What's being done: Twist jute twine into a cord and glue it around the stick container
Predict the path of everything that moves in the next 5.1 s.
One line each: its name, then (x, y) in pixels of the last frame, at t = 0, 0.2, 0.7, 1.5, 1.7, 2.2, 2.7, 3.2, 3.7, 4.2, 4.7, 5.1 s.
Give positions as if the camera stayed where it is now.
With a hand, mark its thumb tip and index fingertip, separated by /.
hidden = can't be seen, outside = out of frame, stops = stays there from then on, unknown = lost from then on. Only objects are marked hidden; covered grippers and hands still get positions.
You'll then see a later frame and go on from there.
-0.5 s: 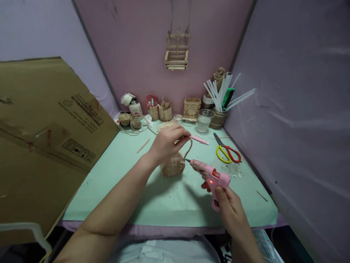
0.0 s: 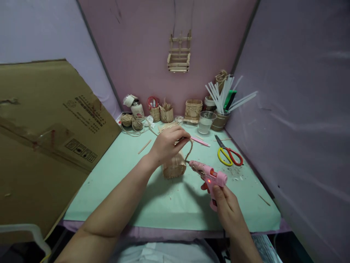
pink hot glue gun: (211, 179) (209, 178) (209, 177) (209, 178) (208, 177) (206, 177) (202, 176) (215, 179) (212, 179) (217, 189) stops
twisted jute cord: (191, 148) (190, 147) (190, 147) (188, 147) (187, 147) (184, 148) (180, 148) (178, 151) (177, 151) (176, 155) (172, 159) (172, 160)
left hand: (189, 139)/(191, 139) (188, 139)/(190, 139) (187, 139)/(189, 140) (183, 139)/(186, 139) (182, 139)/(184, 140) (178, 140)/(181, 140) (172, 142)/(175, 142) (169, 145)/(172, 146) (168, 150)/(172, 148) (161, 155)/(167, 152) (153, 162)/(162, 158) (153, 165)/(165, 161)
right hand: (213, 183)/(203, 184) (212, 182)/(202, 181) (211, 182)/(203, 186) (210, 181)/(202, 188) (209, 181)/(201, 186) (206, 181)/(201, 188) (201, 180)/(198, 189) (218, 183)/(203, 181) (212, 183)/(219, 179) (184, 169)/(182, 157) (185, 168)/(181, 162) (187, 168)/(182, 163)

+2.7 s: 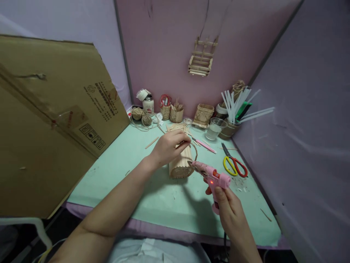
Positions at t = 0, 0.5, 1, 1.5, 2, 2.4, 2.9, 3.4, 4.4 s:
wooden stick container: (181, 164) (181, 164) (181, 164) (182, 160) (180, 160) (180, 160) (180, 160) (179, 159) (179, 150)
pink hot glue gun: (214, 180) (227, 186) (218, 186) (223, 195) stops
twisted jute cord: (196, 150) (194, 152) (193, 152) (189, 156) (183, 159) (183, 160) (183, 161) (182, 161) (179, 161)
left hand: (188, 142)/(191, 143) (185, 145)/(188, 146) (184, 150)/(189, 148) (176, 153)/(182, 151) (166, 159)/(175, 156) (164, 162)/(177, 160) (166, 164)/(175, 161) (170, 166)/(169, 162) (164, 158)/(172, 151)
right hand: (215, 185)/(208, 193) (232, 190)/(213, 186) (218, 189)/(224, 186) (194, 171)/(194, 159) (195, 170)/(192, 163) stops

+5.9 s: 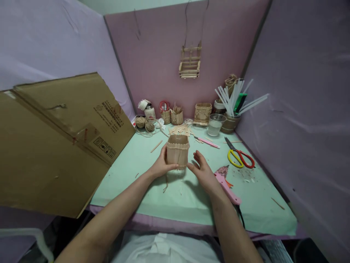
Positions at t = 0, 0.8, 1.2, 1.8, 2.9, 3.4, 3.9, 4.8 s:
wooden stick container: (178, 151) (172, 152) (173, 152) (173, 152) (166, 148) (167, 147) (169, 149) (169, 151)
twisted jute cord: (167, 180) (163, 181) (163, 183) (163, 183) (159, 185) (158, 183) (158, 185) (167, 184)
left hand: (179, 166)/(171, 142) (174, 169)/(169, 144) (174, 170)/(171, 146) (173, 170)/(171, 146) (170, 166)/(170, 147) (168, 163)/(171, 150) (171, 166)/(171, 149) (167, 160)/(169, 148)
right hand: (187, 162)/(194, 150) (181, 165)/(179, 156) (180, 166)/(177, 157) (177, 168)/(177, 158) (178, 165)/(178, 150) (173, 165)/(181, 145) (175, 162)/(182, 145) (177, 158)/(182, 145)

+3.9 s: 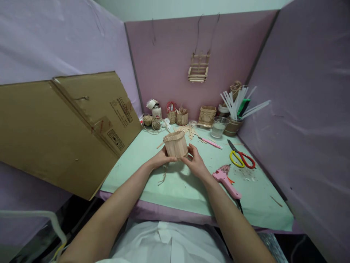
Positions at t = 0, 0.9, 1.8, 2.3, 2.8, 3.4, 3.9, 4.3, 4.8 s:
wooden stick container: (176, 145) (176, 146) (167, 137) (165, 138) (165, 141) (184, 163) (187, 168) (189, 169) (189, 171)
twisted jute cord: (164, 176) (173, 176) (176, 154) (178, 162) (181, 161) (188, 173) (191, 178) (195, 182) (192, 181)
left hand: (177, 159)/(178, 145) (174, 153)/(176, 144) (169, 143)/(168, 140) (167, 143)/(164, 140) (168, 145)/(168, 144) (182, 199)/(184, 193) (184, 182)/(195, 155) (188, 182)/(195, 160) (189, 180)/(200, 160)
right hand: (181, 156)/(188, 142) (184, 153)/(188, 142) (180, 157)/(179, 157) (190, 154)/(187, 155) (205, 167)/(216, 144) (188, 174)/(196, 151) (188, 183)/(195, 154) (214, 183)/(218, 162) (196, 198)/(201, 192)

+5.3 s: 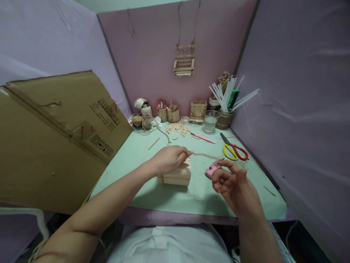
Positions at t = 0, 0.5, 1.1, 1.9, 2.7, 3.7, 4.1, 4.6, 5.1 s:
pink hot glue gun: (213, 170) (216, 173) (232, 179) (210, 172) (212, 172) (214, 175) (217, 177) (218, 180) (237, 176)
twisted jute cord: (200, 155) (190, 141) (188, 141) stops
right hand: (236, 165)/(218, 164) (213, 178)/(221, 176) (238, 185)/(226, 185) (218, 176)/(215, 186) (219, 177)/(216, 188) (218, 182)/(220, 195) (219, 186)/(220, 198) (219, 188)/(221, 200) (237, 186)/(229, 185)

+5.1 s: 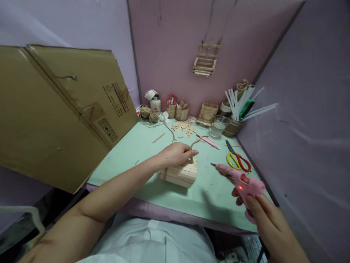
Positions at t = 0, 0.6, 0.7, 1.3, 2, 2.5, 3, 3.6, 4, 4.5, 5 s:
wooden stick container: (180, 174) (182, 171) (182, 171) (182, 171) (182, 170) (182, 170) (182, 169) (183, 166) (193, 162) (201, 150) (195, 147)
pink hot glue gun: (243, 186) (223, 182) (227, 187) stops
twisted jute cord: (196, 142) (196, 179) (192, 179) (194, 172) (194, 171) (192, 171) (191, 172) (190, 175) (192, 174) (188, 169) (191, 162)
left hand: (199, 151)/(190, 159) (188, 184)/(202, 152) (185, 186)/(200, 151) (186, 176)/(197, 152) (189, 175)/(195, 155) (190, 176)/(194, 158) (189, 176)/(193, 159) (186, 180)/(194, 151) (186, 172)/(203, 148) (188, 154)/(184, 133) (191, 161)/(187, 148)
right hand: (242, 195)/(233, 193) (210, 183)/(216, 167) (202, 183)/(207, 163) (197, 188)/(197, 174) (197, 187)/(194, 176) (194, 187)/(190, 182) (190, 191)/(186, 186) (185, 224)/(183, 206) (202, 179)/(222, 157) (196, 162)/(220, 150) (188, 164)/(214, 152)

